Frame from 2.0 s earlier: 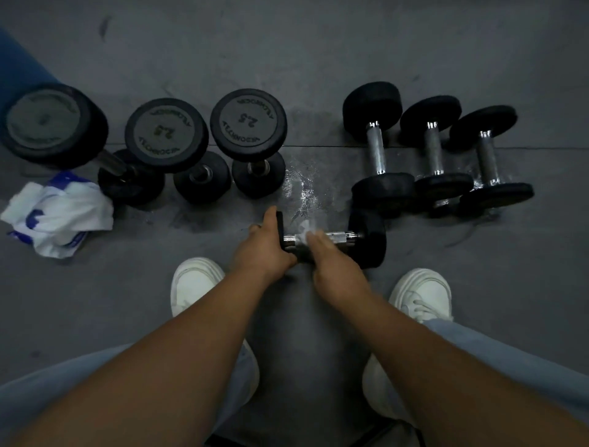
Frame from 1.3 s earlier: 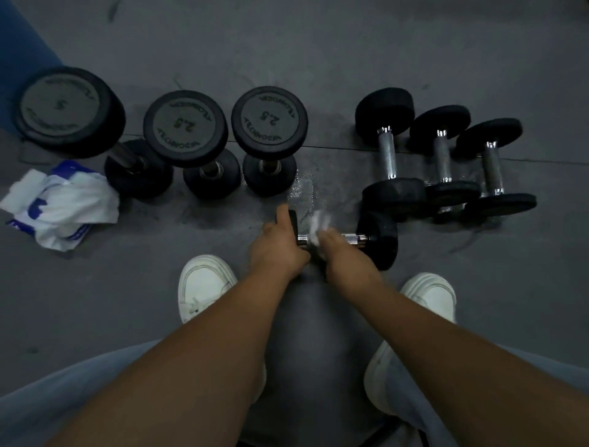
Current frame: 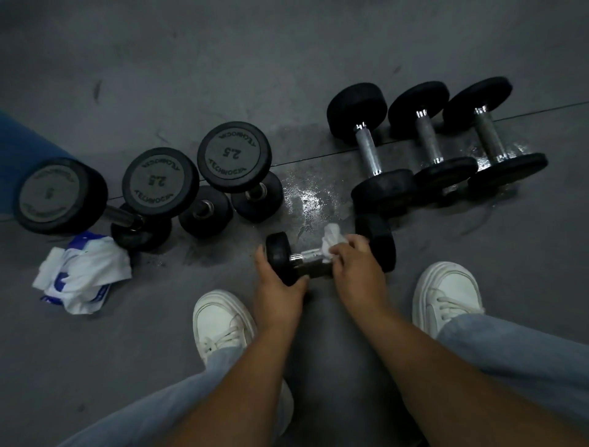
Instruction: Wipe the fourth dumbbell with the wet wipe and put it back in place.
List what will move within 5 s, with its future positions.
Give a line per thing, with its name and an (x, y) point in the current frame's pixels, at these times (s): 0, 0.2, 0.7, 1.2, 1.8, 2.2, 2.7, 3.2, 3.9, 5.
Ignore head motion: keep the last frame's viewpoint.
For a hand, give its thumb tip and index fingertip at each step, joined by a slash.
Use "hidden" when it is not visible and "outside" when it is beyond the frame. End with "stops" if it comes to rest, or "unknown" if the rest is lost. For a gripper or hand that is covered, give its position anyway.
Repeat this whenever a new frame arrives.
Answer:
small white wet wipe: (331, 240) (329, 243) (329, 245) (326, 244) (312, 251) (303, 257) (306, 249) (308, 249) (328, 247) (303, 254)
left hand: (304, 279)/(263, 246) (300, 267)/(274, 248) (300, 285)/(262, 239) (299, 280)/(262, 234) (305, 266)/(272, 245) (304, 304)/(272, 248) (306, 287)/(262, 256) (300, 279)/(262, 248) (297, 290)/(260, 247) (293, 256)/(282, 247)
right hand: (336, 258)/(332, 251) (339, 257)/(330, 251) (332, 268)/(316, 251) (333, 272)/(320, 249) (310, 275)/(301, 252) (312, 266)/(306, 263) (315, 261)/(306, 254) (316, 269)/(305, 255) (333, 268)/(322, 252) (305, 273)/(300, 263)

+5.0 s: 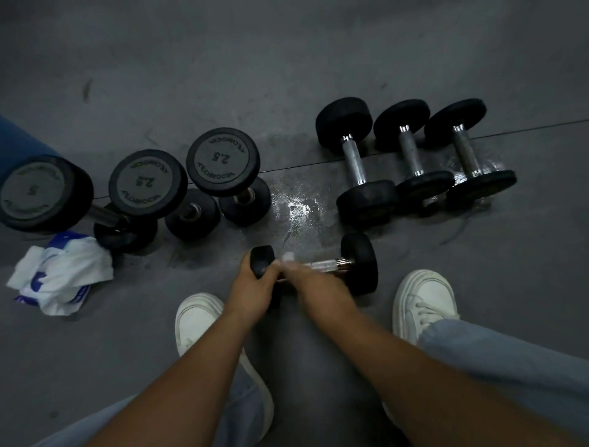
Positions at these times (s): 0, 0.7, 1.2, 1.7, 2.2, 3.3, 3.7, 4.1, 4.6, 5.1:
small white wet wipe: (288, 259) (300, 248) (310, 247) (320, 246) (315, 238) (308, 292) (311, 274) (301, 252) (314, 239) (347, 234)
left hand: (278, 261)/(268, 251) (282, 245)/(247, 241) (280, 277)/(254, 263) (277, 269)/(250, 257) (279, 257)/(250, 246) (266, 240)/(267, 244) (269, 242)/(268, 242) (269, 235)/(269, 244) (279, 255)/(271, 251) (308, 253)/(259, 207)
right hand: (289, 278)/(284, 267) (309, 277)/(295, 248) (319, 272)/(310, 266) (301, 268)/(298, 251) (320, 274)/(314, 234) (318, 296)/(306, 291) (307, 282)/(305, 268) (307, 278)/(294, 244) (315, 263)/(304, 238) (359, 247)/(349, 234)

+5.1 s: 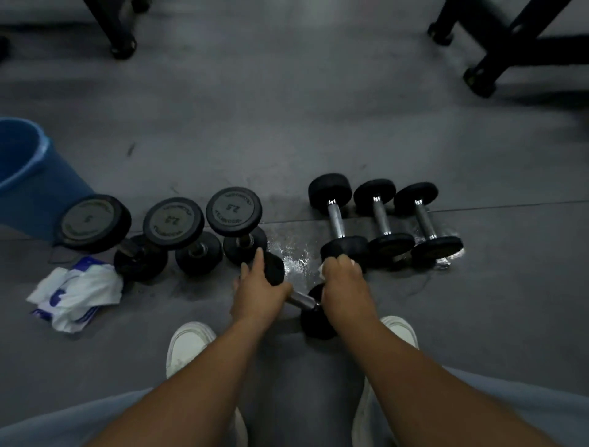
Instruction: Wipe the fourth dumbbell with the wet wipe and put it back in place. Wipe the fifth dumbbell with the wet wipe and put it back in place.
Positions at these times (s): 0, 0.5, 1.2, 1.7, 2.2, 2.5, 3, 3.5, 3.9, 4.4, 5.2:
black dumbbell with chrome handle: (298, 298) (292, 325) (290, 315) (291, 220) (293, 212) stops
black dumbbell with chrome handle: (336, 220) (336, 220) (336, 220) (336, 220) (336, 220) (336, 220) (336, 219) (324, 264) (311, 332) (308, 334) (307, 318)
small white wet wipe: (323, 271) hidden hidden hidden hidden hidden (350, 217) (323, 264) (308, 337) (305, 340) (275, 311)
left hand: (292, 284)/(258, 246) (319, 355)/(317, 286) (308, 339)/(317, 270) (311, 231)/(317, 174) (311, 219)/(313, 168) (346, 266)/(354, 232) (343, 248)/(352, 230) (317, 307)/(322, 305) (270, 348)/(276, 350) (256, 379)/(261, 327) (263, 332)/(261, 288)
right hand: (332, 282)/(325, 271) (362, 321)/(344, 265) (353, 296)/(331, 248) (363, 203)/(344, 161) (362, 214)/(349, 178) (374, 220)/(362, 184) (357, 216)/(354, 209) (317, 259)/(320, 259) (311, 326)/(309, 327) (310, 322)/(303, 330) (277, 321)/(273, 313)

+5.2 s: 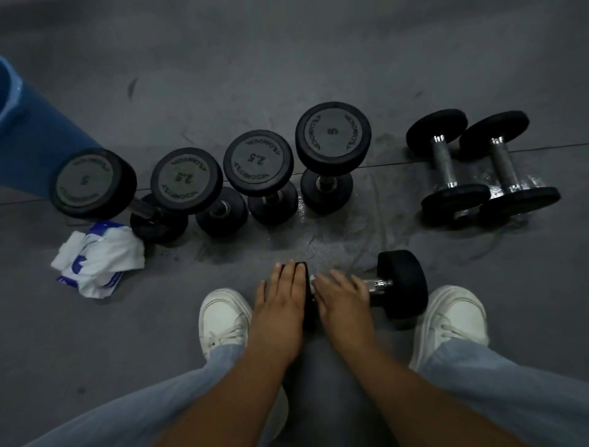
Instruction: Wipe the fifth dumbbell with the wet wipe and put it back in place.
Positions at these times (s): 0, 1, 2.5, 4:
small white wet wipe: (313, 281) (312, 270) (313, 273) (323, 299)
right hand: (316, 292)/(311, 282) (317, 280)/(312, 257) (316, 290)/(311, 267) (320, 302)/(310, 294)

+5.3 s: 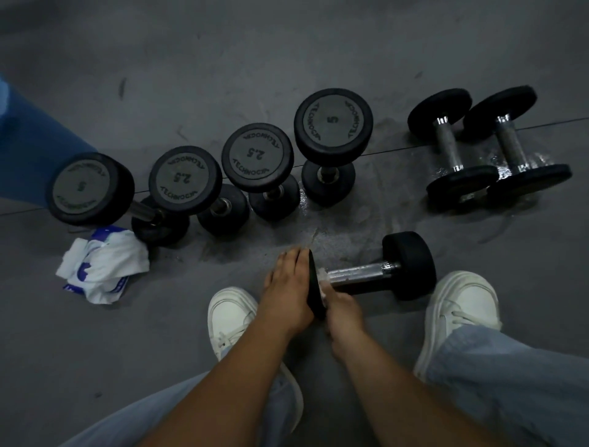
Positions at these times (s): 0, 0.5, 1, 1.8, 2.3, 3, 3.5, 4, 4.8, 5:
small white wet wipe: (322, 277) (325, 294) (329, 308) (335, 293) (321, 261) (326, 262) (326, 260) (326, 271) (328, 259) (327, 262)
right hand: (322, 279)/(312, 299) (326, 291)/(331, 302) (337, 301)/(337, 302) (337, 286)/(333, 288) (318, 266)/(319, 276) (317, 271)/(312, 278) (311, 260)/(307, 270) (316, 280)/(316, 285) (313, 260)/(313, 268) (314, 273)/(313, 279)

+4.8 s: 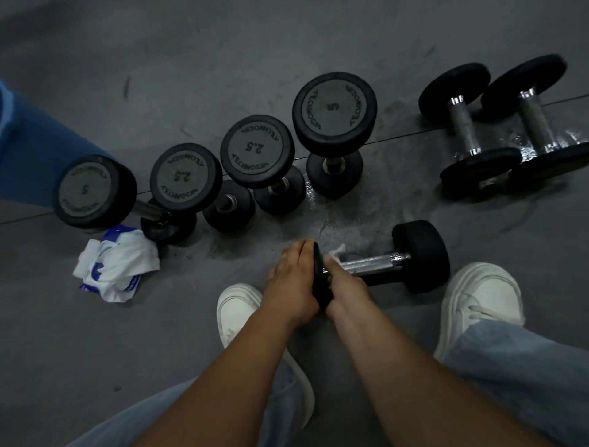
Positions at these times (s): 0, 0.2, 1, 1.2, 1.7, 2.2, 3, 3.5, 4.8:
small white wet wipe: (336, 253) (335, 257) (336, 261) (335, 255) (335, 252) (330, 253) (368, 272) (390, 259) (392, 249)
left hand: (326, 292)/(311, 235) (325, 293)/(310, 235) (328, 295)/(312, 236) (329, 297)/(311, 236) (326, 300)/(310, 233) (327, 299)/(311, 234) (309, 321)/(303, 253) (320, 322)/(307, 246) (324, 321)/(306, 248)
right hand: (320, 256)/(321, 264) (321, 268)/(320, 274) (322, 269)/(325, 276) (323, 264)/(322, 270) (322, 260)/(327, 269) (320, 263)/(321, 265) (360, 278)/(362, 277) (397, 274)/(402, 270) (393, 239)/(381, 248)

